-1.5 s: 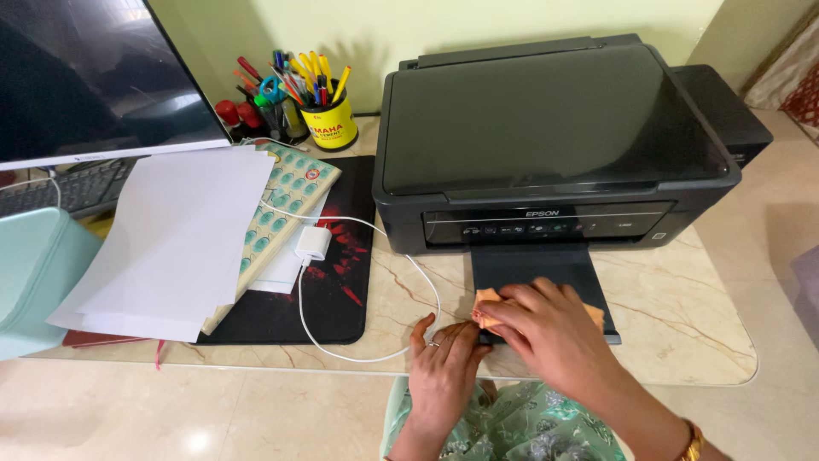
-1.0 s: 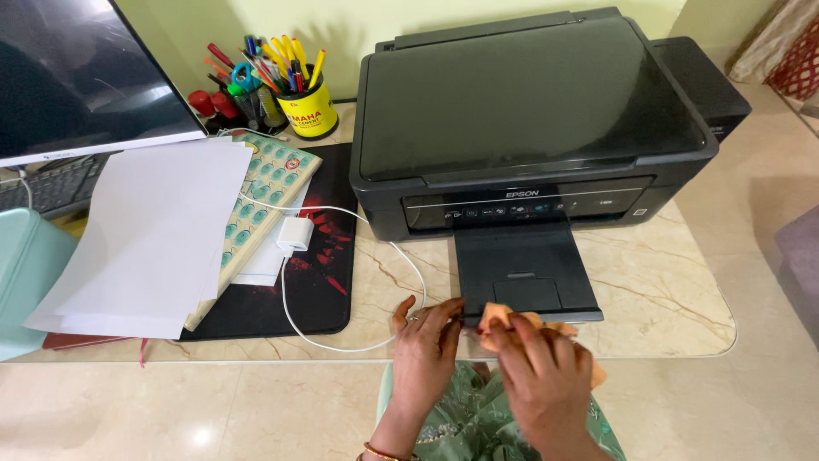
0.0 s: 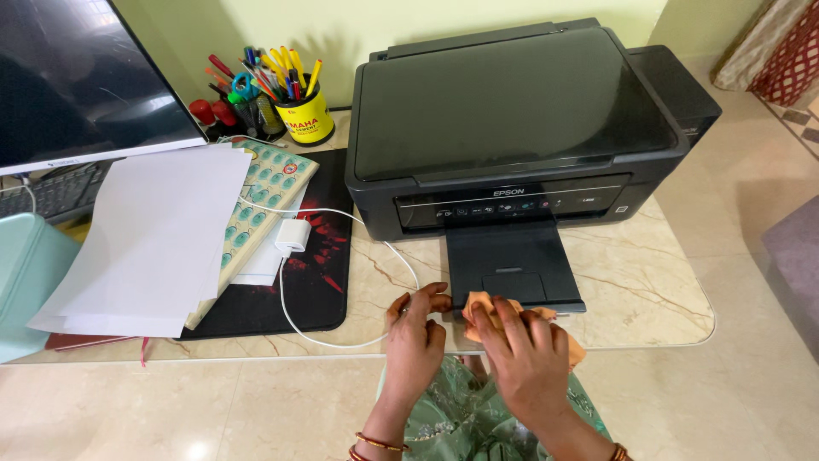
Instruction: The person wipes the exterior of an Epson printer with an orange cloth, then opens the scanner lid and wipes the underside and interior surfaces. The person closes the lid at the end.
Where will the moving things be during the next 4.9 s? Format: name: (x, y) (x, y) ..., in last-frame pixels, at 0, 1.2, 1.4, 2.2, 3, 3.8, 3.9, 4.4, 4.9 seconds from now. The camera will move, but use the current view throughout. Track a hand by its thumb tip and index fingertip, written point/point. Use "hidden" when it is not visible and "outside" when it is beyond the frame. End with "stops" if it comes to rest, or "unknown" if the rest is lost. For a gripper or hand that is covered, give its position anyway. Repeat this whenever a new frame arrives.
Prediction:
orange cloth: (512, 323) (512, 325) (537, 322) (583, 269) (593, 297) (580, 281) (571, 277) (511, 258) (495, 261)
black printer output tray: (512, 268) (525, 262) (526, 258) (559, 242) (559, 231) (541, 240) (537, 242) (545, 263) (470, 271)
left hand: (431, 326)/(443, 289) (436, 332)/(450, 283) (444, 336)/(454, 286) (465, 327)/(449, 291) (468, 328)/(450, 293) (468, 326)/(452, 292) (467, 326)/(450, 292) (467, 325)/(437, 296) (471, 328)/(404, 283)
right hand: (490, 339)/(480, 305) (469, 341)/(470, 310) (509, 341)/(502, 308) (576, 247)/(576, 245) (572, 276)/(581, 279) (564, 278)/(574, 267) (550, 282)/(560, 264) (468, 260)/(471, 245) (459, 307)/(457, 298)

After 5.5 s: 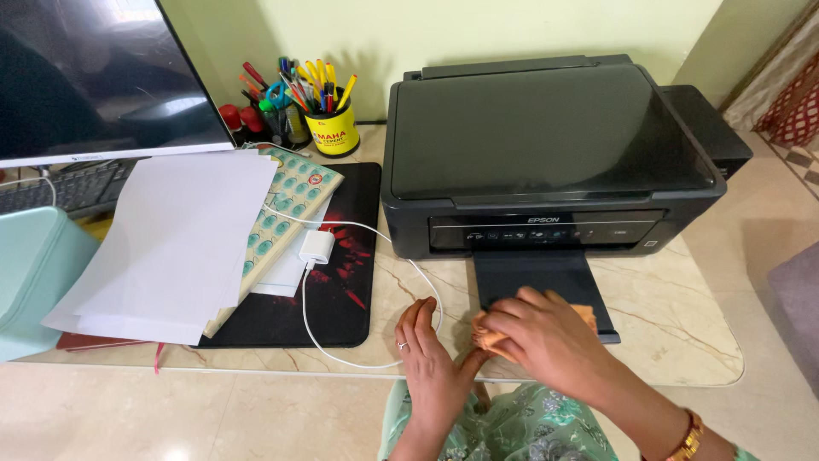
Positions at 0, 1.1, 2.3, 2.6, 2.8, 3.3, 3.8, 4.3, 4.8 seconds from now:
orange cloth: (527, 327) (589, 311) (502, 224) (450, 228) (437, 241) (505, 232) (506, 247) (490, 255) (532, 265)
left hand: (489, 349)/(430, 299) (494, 351)/(443, 305) (482, 353)/(461, 331) (421, 330)/(415, 317) (391, 315)/(384, 303) (402, 312)/(390, 300) (401, 311)/(388, 297) (405, 309)/(387, 294) (408, 310)/(387, 294)
right hand: (493, 350)/(482, 320) (590, 326)/(597, 291) (473, 250)/(454, 214) (409, 252)/(394, 222) (406, 270)/(386, 241) (472, 261)/(453, 245) (480, 279)/(470, 264) (462, 288)/(463, 270) (486, 292)/(484, 275)

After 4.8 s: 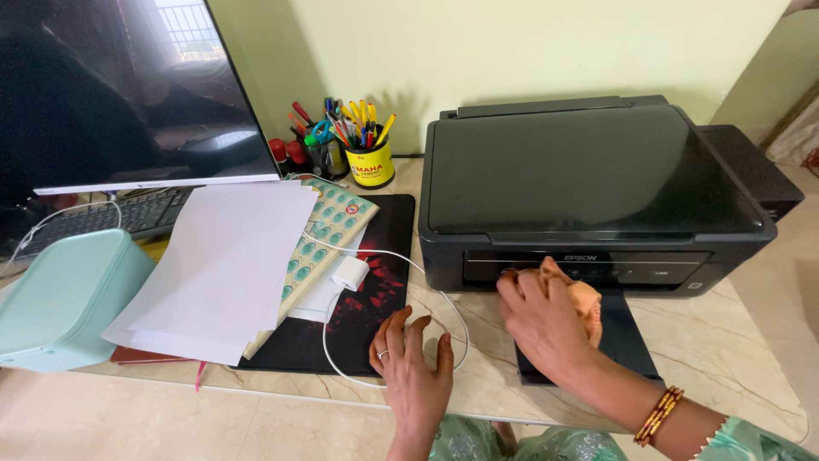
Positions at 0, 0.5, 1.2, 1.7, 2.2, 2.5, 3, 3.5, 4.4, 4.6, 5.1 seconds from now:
orange cloth: (572, 295) (570, 263) (577, 254) (686, 254) (690, 265) (681, 279) (650, 296) (633, 296) (604, 291) (614, 289) (566, 290)
right hand: (524, 320)/(522, 303) (536, 286)/(512, 259) (569, 276)/(560, 238) (681, 273)/(696, 240) (685, 283)/(698, 249) (679, 290)/(692, 268) (639, 301)/(644, 281) (625, 316)/(633, 291) (595, 332)/(594, 289) (600, 326)/(607, 291) (570, 326)/(562, 297)

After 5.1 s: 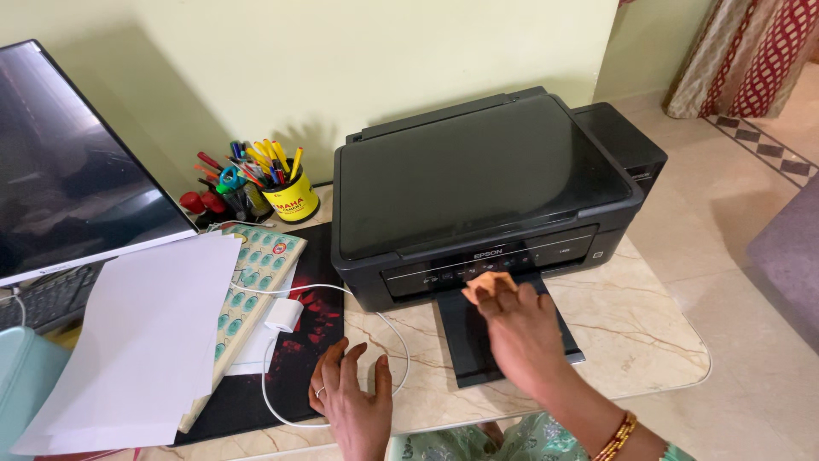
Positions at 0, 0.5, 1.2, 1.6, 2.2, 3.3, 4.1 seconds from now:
orange cloth: (491, 287) (476, 290) (538, 281) (449, 295) (498, 331) (480, 348) (605, 372)
black printer output tray: (480, 336) (480, 336) (480, 336) (480, 336) (480, 336) (480, 336) (502, 328)
left hand: (383, 361)/(363, 347) (383, 361)/(364, 348) (386, 360)/(364, 346) (383, 361)/(362, 348) (382, 359)/(364, 347) (381, 359)/(362, 348) (467, 386)/(452, 365)
right hand: (500, 321)/(489, 295) (477, 321)/(469, 293) (544, 306)/(541, 281) (448, 329)/(442, 303) (517, 372)/(500, 342) (503, 386)/(478, 361) (593, 358)/(608, 350)

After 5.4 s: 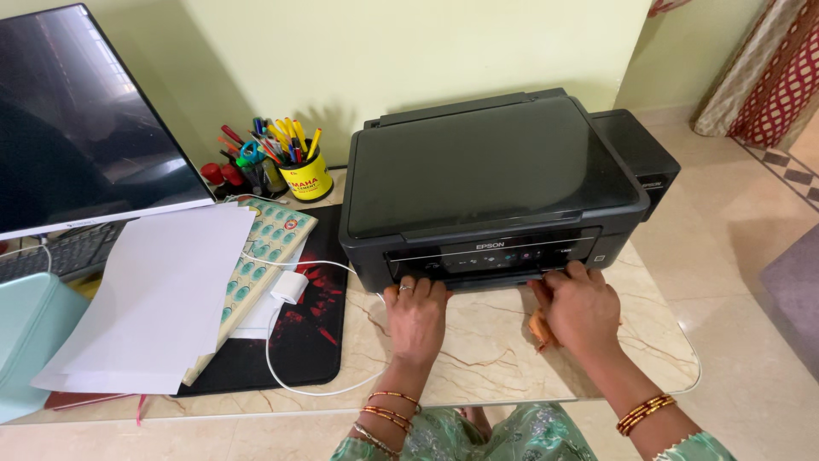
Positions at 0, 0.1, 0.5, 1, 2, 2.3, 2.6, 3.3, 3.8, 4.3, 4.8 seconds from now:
orange cloth: (548, 327) (546, 325) (545, 324) (451, 316) (506, 301) (450, 303) (526, 299) (621, 237) (541, 203) (434, 188) (364, 190)
left hand: (449, 293)/(439, 297) (448, 289)/(437, 293) (448, 283)/(432, 292) (398, 303)/(397, 285) (399, 304)/(386, 277) (400, 306)/(386, 278) (403, 306)/(388, 278) (406, 302)/(377, 269) (366, 296)/(339, 261) (370, 299)/(330, 264) (397, 238)/(375, 229)
right hand: (534, 285)/(549, 284) (533, 279)/(550, 278) (532, 275)/(554, 281) (448, 323)/(452, 303) (510, 305)/(508, 279) (455, 312)/(451, 292) (529, 300)/(528, 275) (651, 226)/(655, 210) (533, 238)/(518, 200) (437, 218)/(442, 163) (382, 220)/(355, 172)

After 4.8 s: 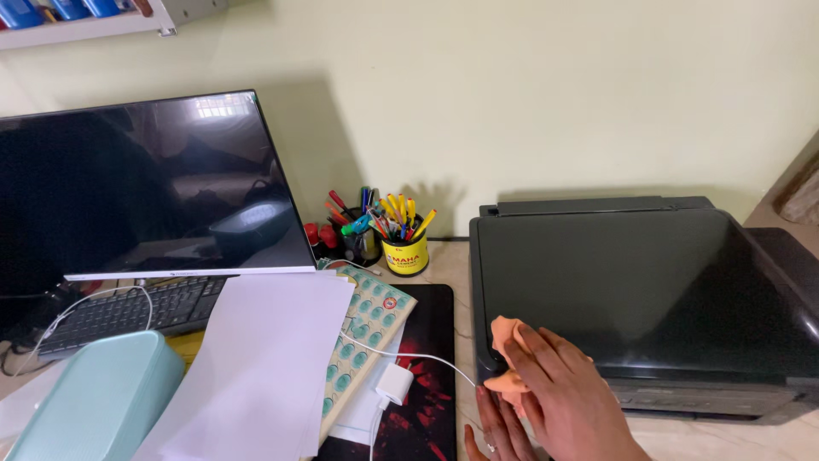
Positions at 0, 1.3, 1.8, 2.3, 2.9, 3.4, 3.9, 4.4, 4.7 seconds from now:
orange cloth: (512, 359) (543, 269) (638, 267) (675, 285) (590, 337) (526, 292) (544, 251) (618, 304) (598, 358)
left hand: (527, 401)/(506, 388) (513, 405)/(474, 388) unknown
right hand: (526, 394)/(507, 339) (549, 267)/(542, 256) (637, 267)/(637, 252) (679, 284)/(675, 268) (603, 362)/(574, 323) (538, 306)/(516, 288) (550, 266)/(541, 247) (621, 327)/(608, 295) (592, 384)/(572, 350)

